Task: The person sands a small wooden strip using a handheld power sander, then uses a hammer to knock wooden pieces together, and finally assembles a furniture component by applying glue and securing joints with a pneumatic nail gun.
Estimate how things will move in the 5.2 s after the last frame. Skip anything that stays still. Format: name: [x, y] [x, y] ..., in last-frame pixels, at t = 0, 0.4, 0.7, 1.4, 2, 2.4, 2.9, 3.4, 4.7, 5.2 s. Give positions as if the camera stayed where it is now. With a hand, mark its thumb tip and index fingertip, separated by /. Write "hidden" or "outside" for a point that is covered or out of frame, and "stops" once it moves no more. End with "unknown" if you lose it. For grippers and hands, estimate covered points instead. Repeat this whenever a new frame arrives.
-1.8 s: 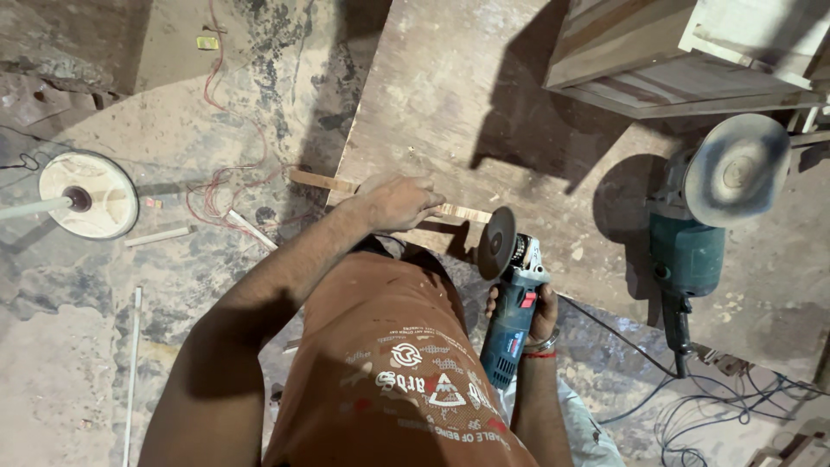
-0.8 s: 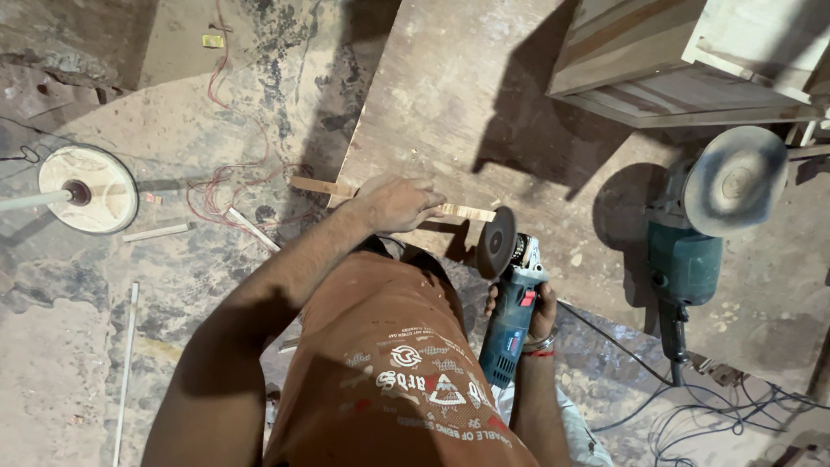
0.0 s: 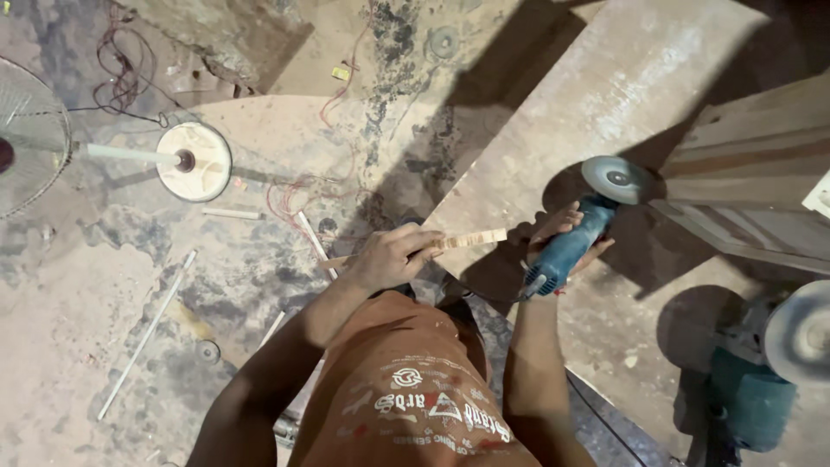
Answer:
small blue angle grinder: [581, 233] [571, 231] [571, 231] [547, 259] stops
thin flat wooden strip: [418, 248] [391, 222] [389, 217] [417, 241] [483, 403] outside outside outside outside outside
left hand: [436, 251]/[441, 235] [403, 229]/[406, 214] [405, 228]/[412, 215] [419, 250]/[428, 238] [484, 403]/[494, 396] outside outside outside outside outside
right hand: [612, 245]/[570, 206] [545, 253]/[542, 245] [548, 253]/[546, 246] [436, 383]/[454, 349] [425, 434]/[439, 419] outside/[464, 463] outside outside outside outside

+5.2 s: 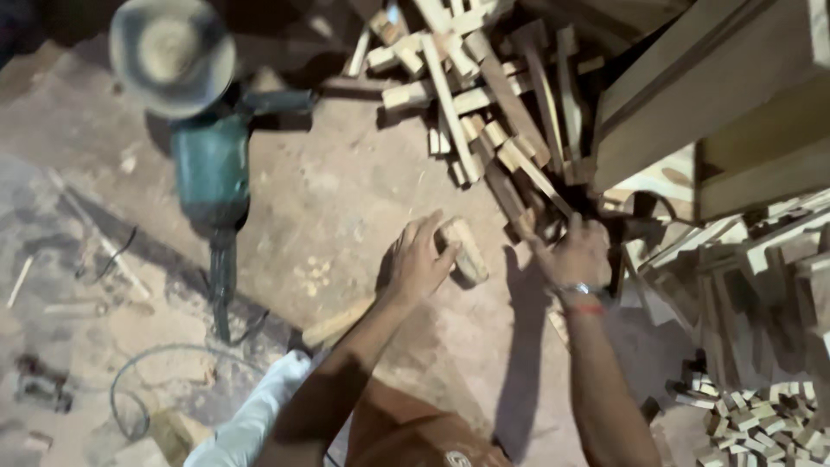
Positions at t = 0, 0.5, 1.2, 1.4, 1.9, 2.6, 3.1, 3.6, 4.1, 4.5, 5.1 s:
wooden mallet: [415, 275] [431, 261] stops
wooden shelf box with dark stripe: [726, 110] [726, 110] [662, 118] [665, 118] [726, 172] outside outside outside hidden hidden hidden
pale wooden rail with end blocks: [449, 109] [449, 109] [461, 153] [471, 149] [378, 39] [368, 36] stops
two-tone wooden rail with end blocks: hidden [566, 96] [566, 96] [566, 96] [566, 96] [566, 96] [604, 148] [569, 133] [569, 133] [564, 133] hidden
bundle of wooden rails with end blocks: hidden hidden hidden hidden hidden hidden hidden [518, 110] [462, 90] [477, 150] [437, 165]
left hand: [455, 247]/[439, 214] [456, 154]/[431, 127] [450, 188]/[435, 146] [453, 175]/[449, 147] [450, 110]/[438, 74] [587, 205]/[572, 163] [591, 204]/[607, 168] [482, 158]/[484, 139] [446, 157]/[418, 112] [488, 180]/[462, 152] [412, 186]/[439, 189]
right hand: [531, 238]/[573, 216] [503, 218]/[541, 188] [645, 150]/[647, 146] [644, 148]/[646, 145] [705, 203]/[726, 195] [651, 326]/[670, 321] [603, 358]/[617, 353] [581, 365]/[594, 359] [586, 282]/[605, 265] [529, 165]/[566, 138] [457, 220]/[469, 162]

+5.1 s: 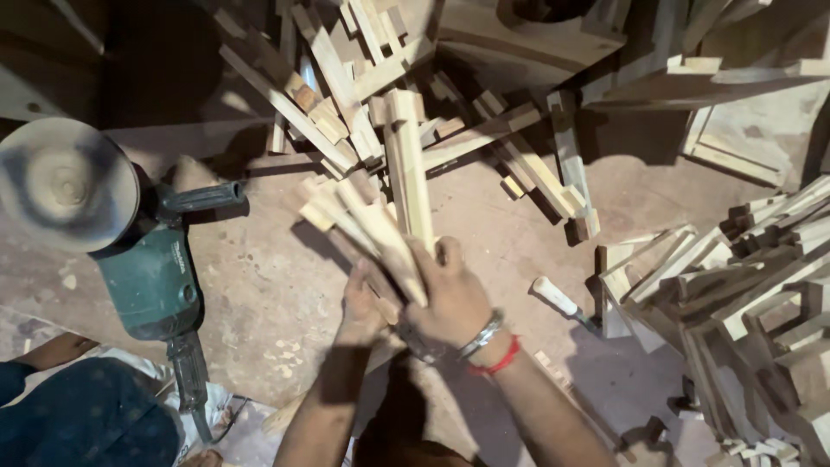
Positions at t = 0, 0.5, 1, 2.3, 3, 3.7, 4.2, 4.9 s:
bundle of wooden rails with end blocks: [389, 240] [376, 240] [399, 234] [534, 364] [483, 347] [467, 358] [471, 361] [472, 337]
left hand: [369, 260]/[399, 255] [347, 268]/[371, 255] [373, 227]/[407, 219] [520, 392]/[511, 350] [473, 366]/[472, 334] [461, 375]/[463, 343] [462, 371]/[465, 335] [462, 340]/[470, 320]
right hand: [415, 307]/[419, 241] [374, 329]/[386, 267] [422, 236]/[454, 177] [552, 401]/[541, 363] [508, 389]/[492, 354] [488, 393]/[487, 345] [494, 405]/[491, 343] [502, 392]/[493, 349]

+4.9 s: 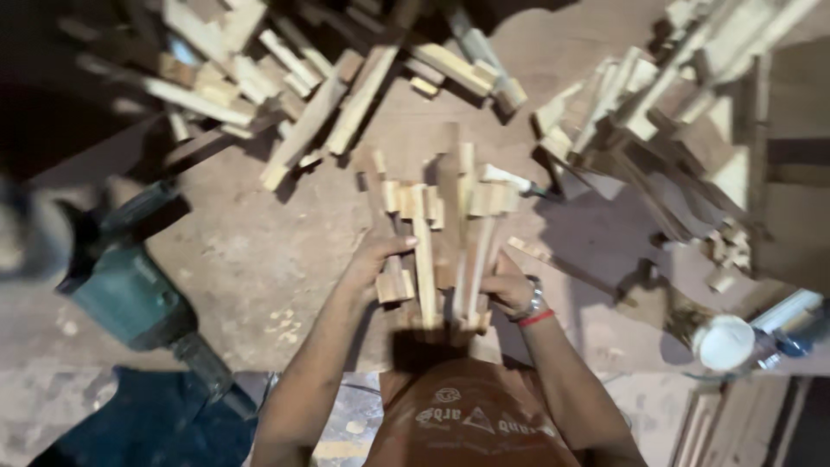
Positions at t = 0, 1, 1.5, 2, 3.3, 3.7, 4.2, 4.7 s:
bundle of wooden rails with end blocks: [434, 246] [373, 34] [363, 58] stops
blue pneumatic nail gun: [788, 330] [788, 330] [788, 330] outside outside stops
white glue cup: [720, 341] [720, 341] [720, 341] [720, 341] [720, 341] [720, 341] [747, 337] [777, 339]
left hand: [412, 247]/[419, 228] [385, 26]/[345, 8] [452, 299]/[441, 281] [700, 366]/[710, 327] [639, 363]/[632, 339] [642, 366]/[636, 342] [735, 359]/[724, 309] [710, 361]/[708, 335]
right hand: [476, 283]/[462, 251] [405, 150]/[439, 97] [624, 377]/[628, 354] [773, 321]/[782, 328] outside [785, 308]/[817, 301] [752, 304]/[777, 306] [825, 353]/outside

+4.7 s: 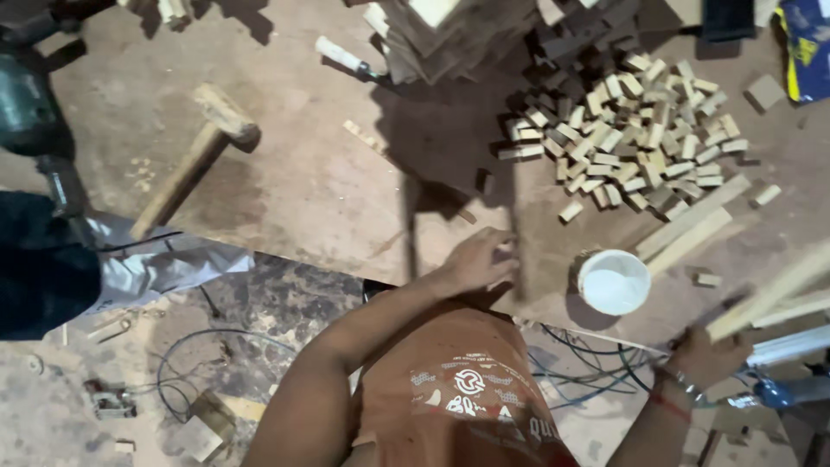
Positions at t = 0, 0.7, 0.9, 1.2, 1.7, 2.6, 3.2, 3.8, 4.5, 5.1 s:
thin flat wooden strip: [410, 171] [402, 165] [429, 197] [457, 230] [427, 217] [400, 231] [479, 144] [503, 221] [632, 332] [624, 327]
plain pale wooden batten: [772, 292] [325, 190] [324, 210] [330, 214] [338, 214] stops
small wooden block: [484, 182] [484, 182] [484, 182] [484, 182] [484, 182] [484, 182] [475, 227] [465, 276] [405, 232] [420, 241]
left hand: [514, 274]/[522, 250] [340, 201]/[325, 163] [363, 214]/[366, 181] [380, 218]/[382, 187] [404, 225]/[411, 201] [370, 194]/[381, 173] [367, 205]/[372, 187] [444, 285]/[457, 254] [400, 236]/[417, 222] [415, 243]/[425, 223]
right hand: [686, 320]/[722, 318] [441, 207]/[465, 201] [448, 225]/[464, 225] [468, 276]/[474, 277] [459, 272]/[461, 273] [438, 285]/[426, 285] [482, 195]/[501, 191] [465, 282]/[463, 286] [648, 391]/[656, 379] [637, 388]/[643, 370]

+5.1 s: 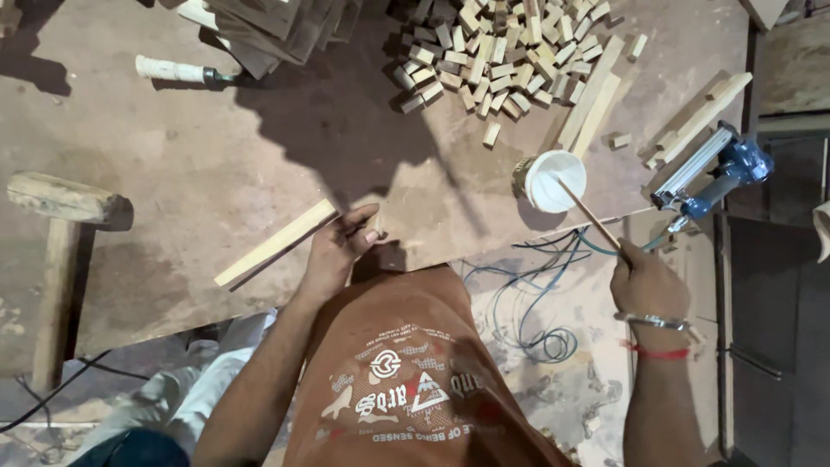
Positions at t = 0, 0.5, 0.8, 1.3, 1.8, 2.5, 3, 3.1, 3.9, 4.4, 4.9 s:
thin flat wooden strip: [590, 218] [571, 257] [583, 258] [478, 252] [411, 291] [371, 306] [367, 302] [359, 303] [353, 313] [352, 303] [359, 292]
small wooden block: [373, 227] [413, 215] [426, 210] [330, 273] [269, 300] [244, 318] [256, 316] [259, 317] [264, 313] [265, 310] [273, 306]
left hand: [373, 234]/[372, 209] [405, 221]/[411, 201] [410, 220]/[431, 197] [319, 271]/[346, 246] [263, 289]/[283, 287] [242, 320]/[269, 283] [256, 327]/[280, 281] [259, 325]/[281, 278] [269, 323]/[283, 275] [264, 324]/[287, 275] [275, 315]/[291, 273]
right hand: [617, 262]/[615, 245] [578, 295]/[579, 283] [579, 303]/[574, 292] [471, 300]/[474, 280] [408, 334]/[412, 318] [383, 339]/[383, 319] [380, 339]/[380, 319] [377, 338]/[377, 318] [382, 345]/[376, 329] [380, 334]/[378, 317] [387, 324]/[387, 307]

